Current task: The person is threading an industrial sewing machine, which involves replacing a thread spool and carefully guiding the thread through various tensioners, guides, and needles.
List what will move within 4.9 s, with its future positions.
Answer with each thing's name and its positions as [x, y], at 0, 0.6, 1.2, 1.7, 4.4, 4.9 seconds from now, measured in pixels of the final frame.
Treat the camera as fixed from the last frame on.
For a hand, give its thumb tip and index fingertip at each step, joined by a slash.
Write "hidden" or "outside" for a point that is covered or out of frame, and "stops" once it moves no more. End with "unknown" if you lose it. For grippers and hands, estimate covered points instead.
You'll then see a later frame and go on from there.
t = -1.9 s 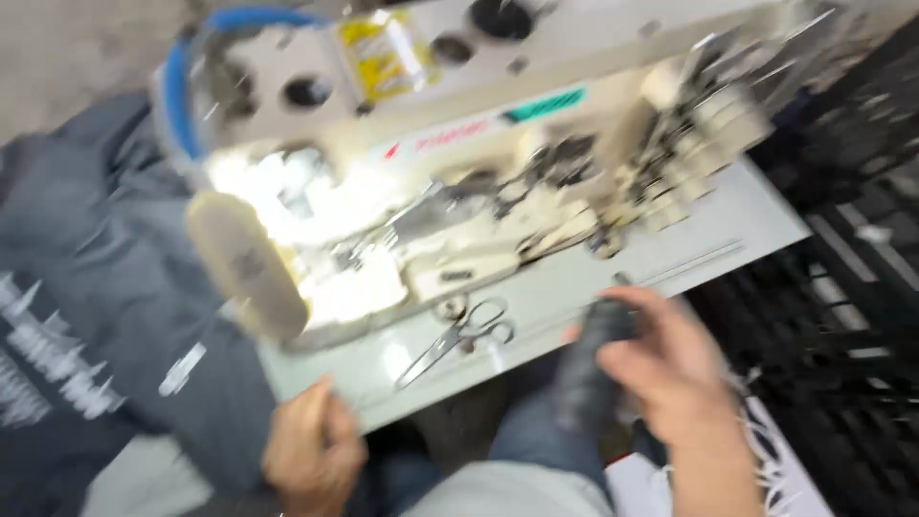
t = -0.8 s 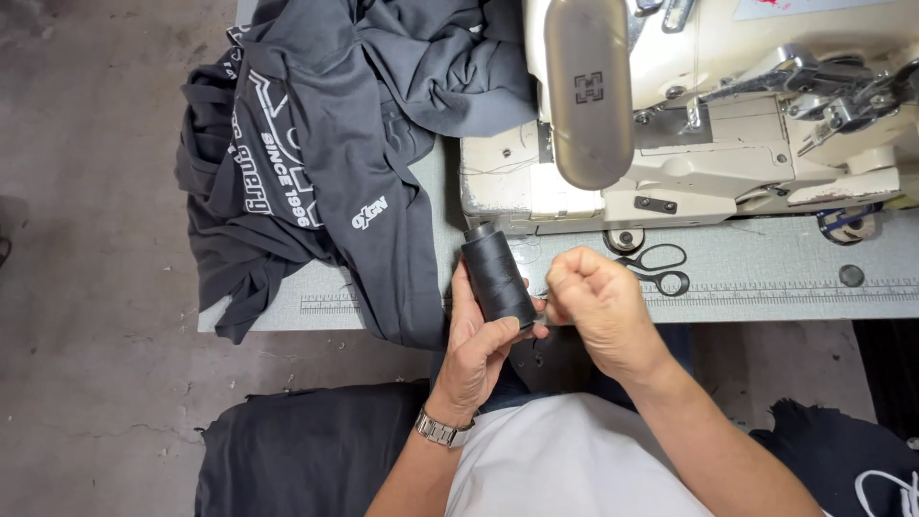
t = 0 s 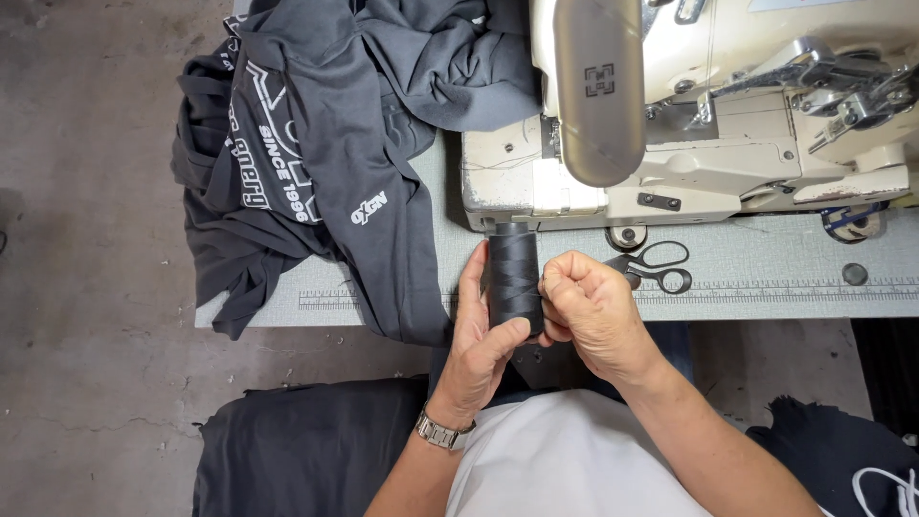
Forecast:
black thread spool: [513, 279] [482, 275] [480, 263] [475, 262] outside outside
left hand: [527, 321]/[483, 247] [485, 324]/[495, 253] [488, 301]/[469, 252] [497, 304]/[450, 244] unknown
right hand: [542, 279]/[546, 290] [520, 364]/[530, 367] [586, 276]/[582, 290] [555, 269]/[549, 278] outside outside

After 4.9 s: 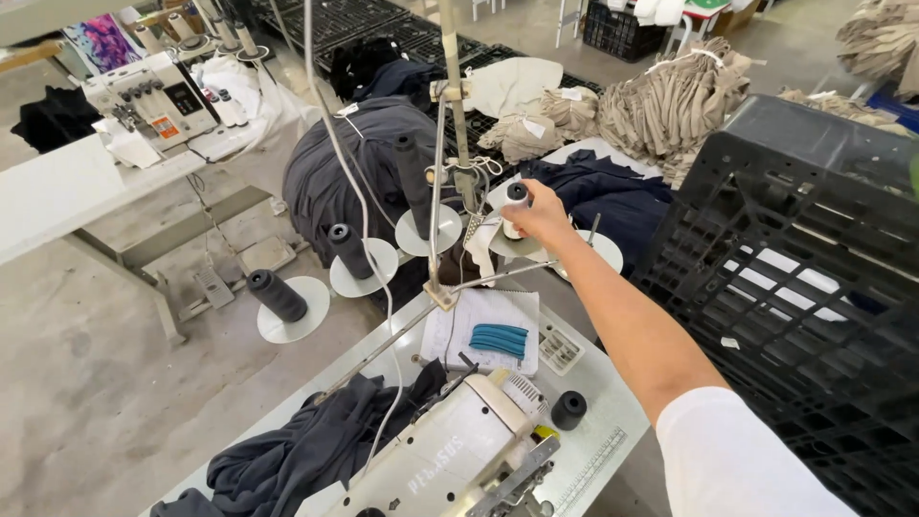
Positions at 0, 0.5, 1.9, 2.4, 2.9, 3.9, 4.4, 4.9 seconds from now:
white thread spool: [515, 211] [573, 166] outside [653, 512] [660, 499] [659, 514] outside [660, 512]
right hand: [503, 211]/[515, 188] [574, 158]/[585, 143] outside/[678, 515] outside/[661, 507] outside/[675, 503] outside outside outside

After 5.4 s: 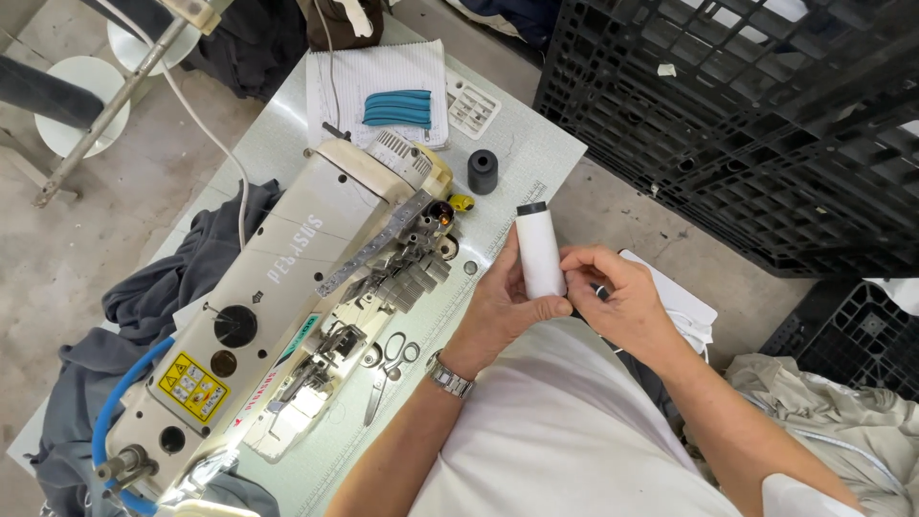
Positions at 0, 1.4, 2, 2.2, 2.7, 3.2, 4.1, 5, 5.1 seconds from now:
white thread spool: [538, 254] [531, 247] [542, 252] [542, 252] [534, 243] [534, 245] [555, 253] [424, 360] [407, 370]
left hand: [579, 308]/[518, 219] [540, 302]/[515, 223] [536, 300]/[519, 233] [535, 299]/[519, 234] [546, 291]/[511, 216] [560, 302]/[515, 219] [542, 292]/[527, 230] [421, 396]/[404, 362] [407, 406]/[386, 374]
right hand: [568, 277]/[557, 264] [565, 275]/[556, 282] [553, 282]/[551, 288] [566, 278]/[556, 290] [563, 283]/[549, 279] [567, 286]/[557, 272] [573, 264]/[577, 203] [437, 359]/[427, 328] [422, 368]/[409, 337]

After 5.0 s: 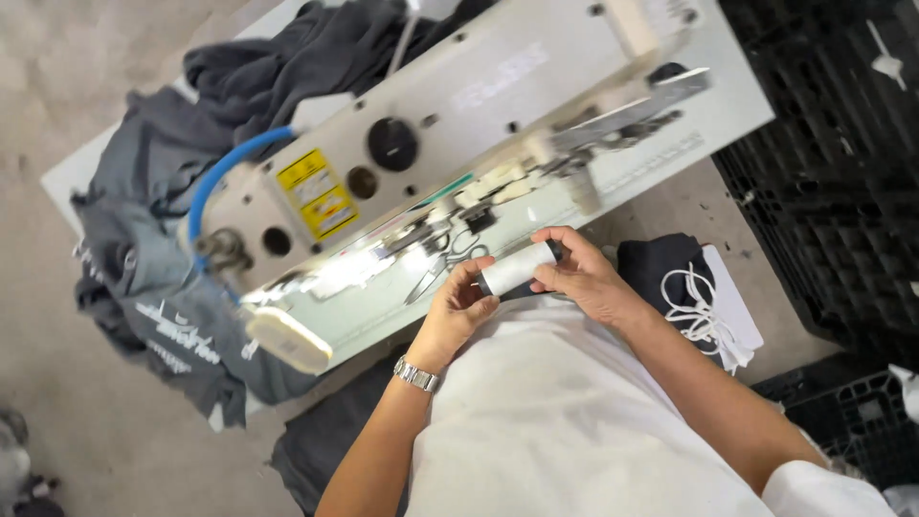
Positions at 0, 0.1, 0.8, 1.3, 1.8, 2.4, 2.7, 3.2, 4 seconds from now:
white thread spool: [518, 269] [496, 271] [442, 276] [443, 277] [446, 281] [446, 281] [443, 281] [437, 283] [423, 289]
left hand: [502, 303]/[494, 261] [482, 306]/[470, 266] [428, 303]/[407, 270] [413, 295]/[416, 275] [405, 285]/[427, 286] [411, 284]/[433, 274] [406, 281]/[438, 288] [409, 286]/[432, 273] [407, 296]/[423, 271]
right hand: [537, 274]/[534, 238] [516, 276]/[511, 239] [468, 281]/[461, 253] [455, 267]/[457, 249] [451, 249]/[464, 255] [445, 246]/[460, 253] [442, 250]/[456, 251] [442, 254]/[441, 252] [444, 270]/[430, 262]

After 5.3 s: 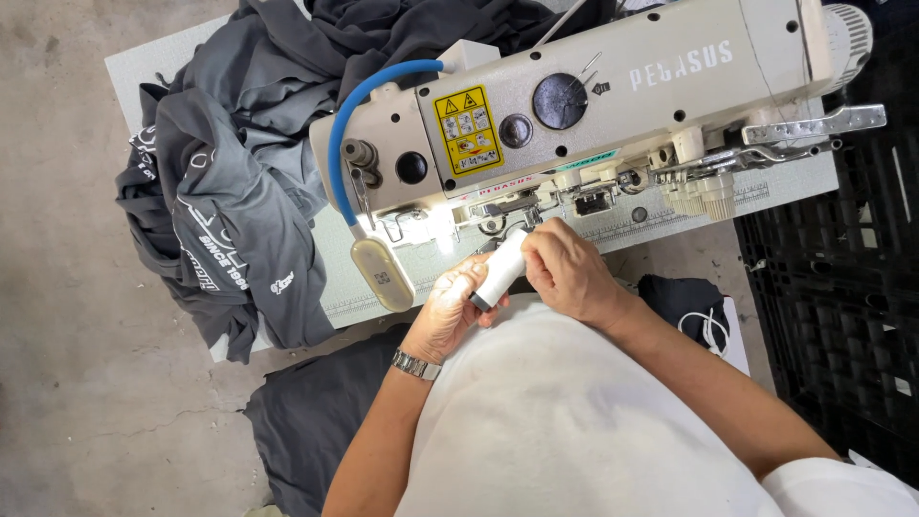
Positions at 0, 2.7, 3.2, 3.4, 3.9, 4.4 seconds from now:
white thread spool: [501, 269] outside outside stops
right hand: [529, 251]/[528, 251] outside outside outside unknown

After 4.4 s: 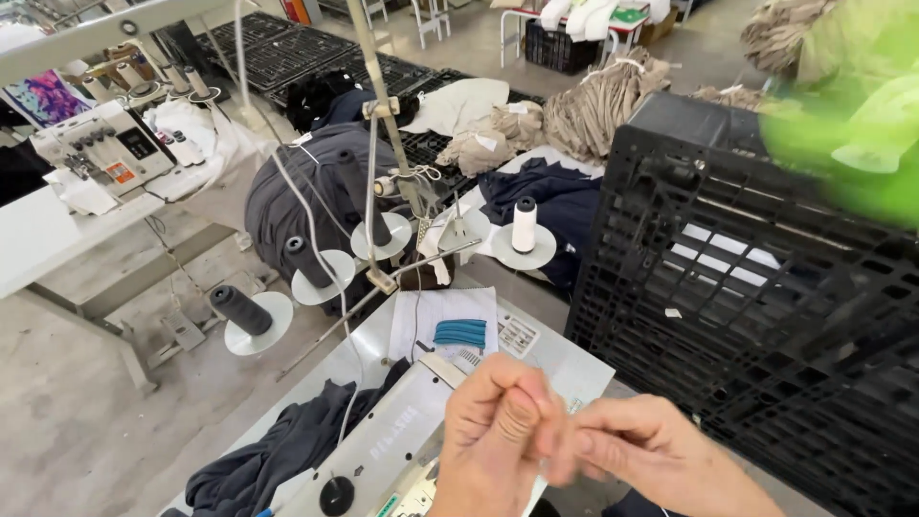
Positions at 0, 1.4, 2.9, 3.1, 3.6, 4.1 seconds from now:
left hand: [527, 392]/[545, 404] [569, 230]/[577, 223] outside outside stops
right hand: [582, 444]/[568, 438] [578, 214]/[574, 243] [579, 7]/[562, 1] [569, 0]/outside outside outside

